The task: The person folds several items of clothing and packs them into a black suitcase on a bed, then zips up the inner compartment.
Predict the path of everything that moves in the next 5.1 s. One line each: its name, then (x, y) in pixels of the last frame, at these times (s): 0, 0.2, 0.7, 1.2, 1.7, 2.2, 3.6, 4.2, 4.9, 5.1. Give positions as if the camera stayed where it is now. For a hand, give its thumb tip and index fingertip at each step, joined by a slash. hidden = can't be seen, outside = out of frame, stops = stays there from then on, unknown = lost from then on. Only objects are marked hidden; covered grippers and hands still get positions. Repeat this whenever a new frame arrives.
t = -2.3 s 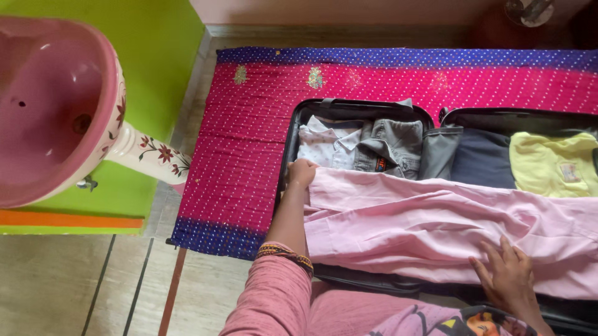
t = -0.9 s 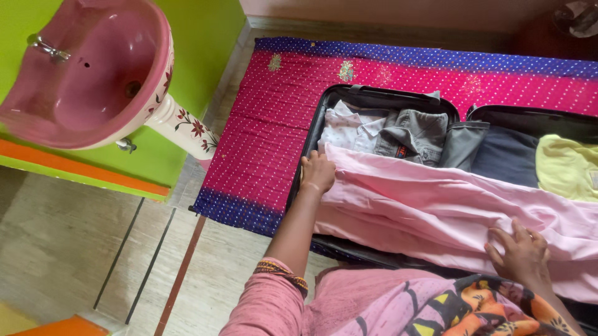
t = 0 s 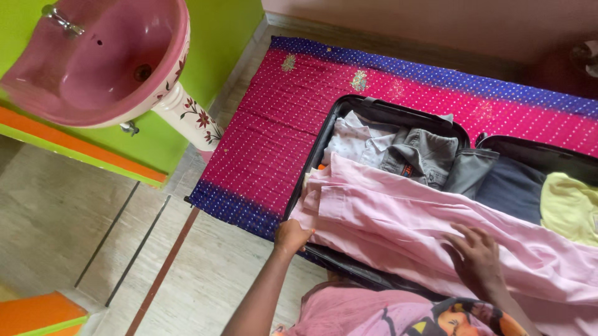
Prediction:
pink collared shirt: (444, 233) (438, 224) (437, 222) (443, 222) (461, 230) (487, 242) (510, 248) (502, 244) (512, 243) (514, 237)
left hand: (313, 229)/(302, 236) (324, 231)/(300, 217) (319, 214)/(297, 210) (320, 212)/(316, 213) (367, 214)/(370, 206) (421, 274)/(416, 257) (418, 199)/(416, 176) (394, 185)/(391, 183) (426, 206)/(438, 186) (439, 237)/(462, 219)
right hand: (444, 248)/(445, 236) (401, 239)/(398, 221) (382, 247)/(379, 226) (378, 247)/(380, 228) (383, 212)/(366, 219) (407, 232)/(412, 224) (443, 222)/(452, 211) (403, 219)/(408, 205) (463, 204)/(466, 201) (452, 198)/(460, 199)

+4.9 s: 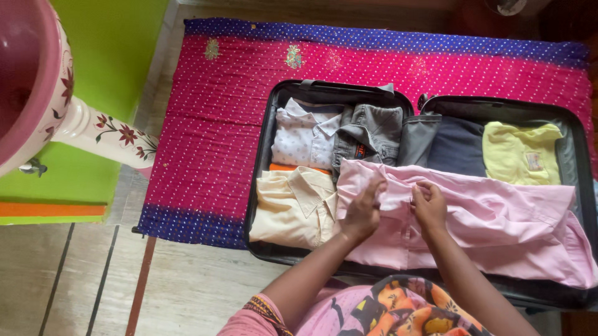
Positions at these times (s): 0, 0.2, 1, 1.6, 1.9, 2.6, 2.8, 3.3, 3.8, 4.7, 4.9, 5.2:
pink collared shirt: (462, 222) (463, 218) (462, 213) (456, 217) (458, 216) (454, 211) (456, 215) (466, 216) (498, 217) (491, 216) (487, 215) (486, 213)
left hand: (378, 203)/(385, 180) (395, 233)/(413, 211) (359, 182)/(370, 173) (353, 160)/(348, 159) (350, 158)/(344, 158) (343, 206)/(332, 184) (351, 212)/(333, 189) (360, 207)/(338, 182) (456, 224)/(422, 177) (434, 252)/(438, 204) (434, 252)/(439, 204) (436, 252)/(443, 206)
right hand: (414, 188)/(416, 183) (402, 186)/(409, 183) (402, 169)/(411, 173) (407, 157)/(412, 155) (394, 164)/(409, 157) (402, 185)/(398, 169) (385, 210)/(385, 191) (384, 219)/(383, 199) (468, 206)/(428, 198) (459, 218)/(457, 210) (457, 221)/(462, 208) (461, 222)/(468, 209)

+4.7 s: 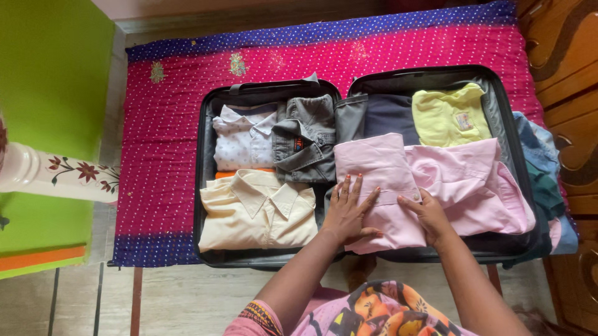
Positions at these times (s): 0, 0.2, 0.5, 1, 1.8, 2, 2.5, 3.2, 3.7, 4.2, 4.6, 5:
pink collared shirt: (428, 191) (426, 190) (425, 189) (421, 196) (412, 201) (409, 201) (376, 199) (374, 199) (372, 199) (364, 193) (361, 192) (358, 192)
left hand: (382, 235)/(379, 188) (382, 235)/(379, 188) (384, 235)/(384, 189) (379, 236)/(379, 195) (373, 244)/(369, 204) (372, 243)/(369, 203) (366, 228)/(360, 201) (344, 214)/(329, 199) (356, 233)/(347, 221) (321, 195)/(309, 183) (330, 226)/(330, 223) (322, 207)/(307, 200)
right hand: (401, 199)/(400, 191) (402, 201)/(406, 188) (406, 201)/(412, 188) (451, 205)/(471, 196) (480, 214)/(483, 208) (478, 213)/(479, 204) (370, 253)/(356, 240) (402, 210)/(400, 202) (395, 217)/(392, 209) (374, 249)/(372, 251) (404, 159)/(401, 155) (381, 151)/(389, 150)

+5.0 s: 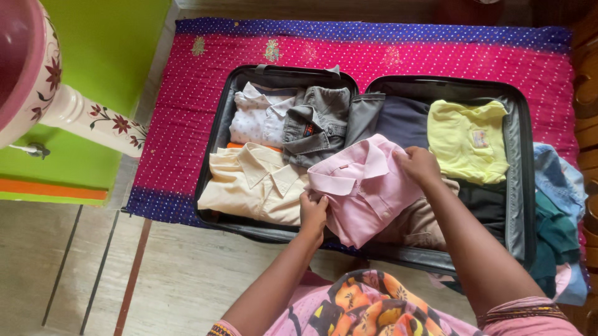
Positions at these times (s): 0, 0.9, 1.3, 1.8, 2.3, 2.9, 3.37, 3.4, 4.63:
left hand: (327, 196)/(315, 189) (328, 205)/(332, 206) (329, 191)/(325, 183) (323, 189)/(312, 186) (309, 175)/(299, 177) (332, 219)/(334, 219) (327, 215)/(330, 216) (325, 215)/(327, 217) (314, 210)/(312, 214)
right hand: (395, 153)/(404, 155) (398, 149)/(397, 153) (399, 151)/(397, 149) (392, 143)/(394, 140) (397, 146)/(401, 145) (415, 171)/(412, 171) (411, 174)/(411, 170) stops

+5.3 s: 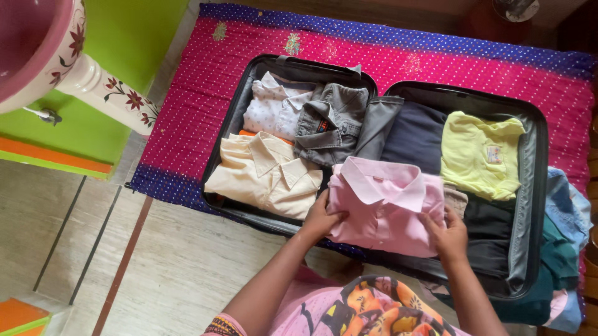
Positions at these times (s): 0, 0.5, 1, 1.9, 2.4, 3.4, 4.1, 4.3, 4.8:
pink collared shirt: (385, 207) (377, 208) (377, 208) (384, 213) (373, 179) (310, 169) (313, 188) (311, 177) (303, 194)
left hand: (346, 213)/(337, 190) (335, 184)/(330, 181) (335, 176)/(319, 170) (353, 215)/(348, 203) (338, 184)/(341, 187) (294, 196)/(296, 192) (291, 199)/(289, 195) (281, 181)/(278, 175) (279, 184)/(270, 169)
right hand: (420, 214)/(431, 203) (422, 196)/(431, 193) (425, 193)/(437, 194) (421, 219)/(417, 215) (413, 174)/(411, 165) (331, 144)/(325, 122) (341, 172)/(342, 162) (344, 173)/(346, 164) (321, 186)/(328, 185)

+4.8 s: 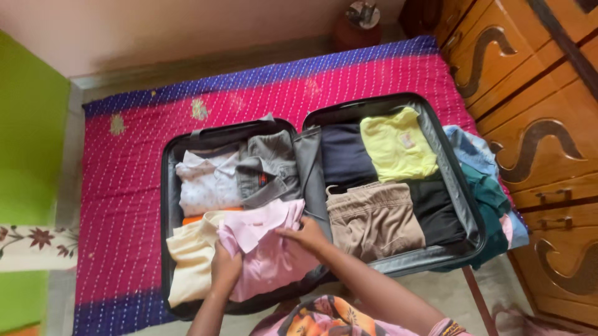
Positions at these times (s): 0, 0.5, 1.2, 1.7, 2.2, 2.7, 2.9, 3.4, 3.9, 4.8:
pink collared shirt: (267, 247) (257, 239) (313, 226) (370, 189) (401, 154) (396, 151) (392, 150) (395, 158) stops
left hand: (239, 248)/(224, 235) (221, 243)/(215, 218) (278, 222)/(285, 207) (340, 159)/(336, 141) (373, 121)/(374, 103) (390, 140)/(387, 113) (396, 160)/(388, 130) (390, 170)/(388, 140) (378, 154)/(379, 130) (382, 186)/(365, 153)
right hand: (281, 233)/(287, 227) (288, 231)/(289, 215) (355, 225)/(352, 216) (399, 197)/(401, 188) (414, 177)/(416, 172) (426, 173)/(430, 182) (407, 144)/(409, 132) (385, 160)/(394, 137) (382, 162)/(390, 141) (380, 162)/(388, 138)

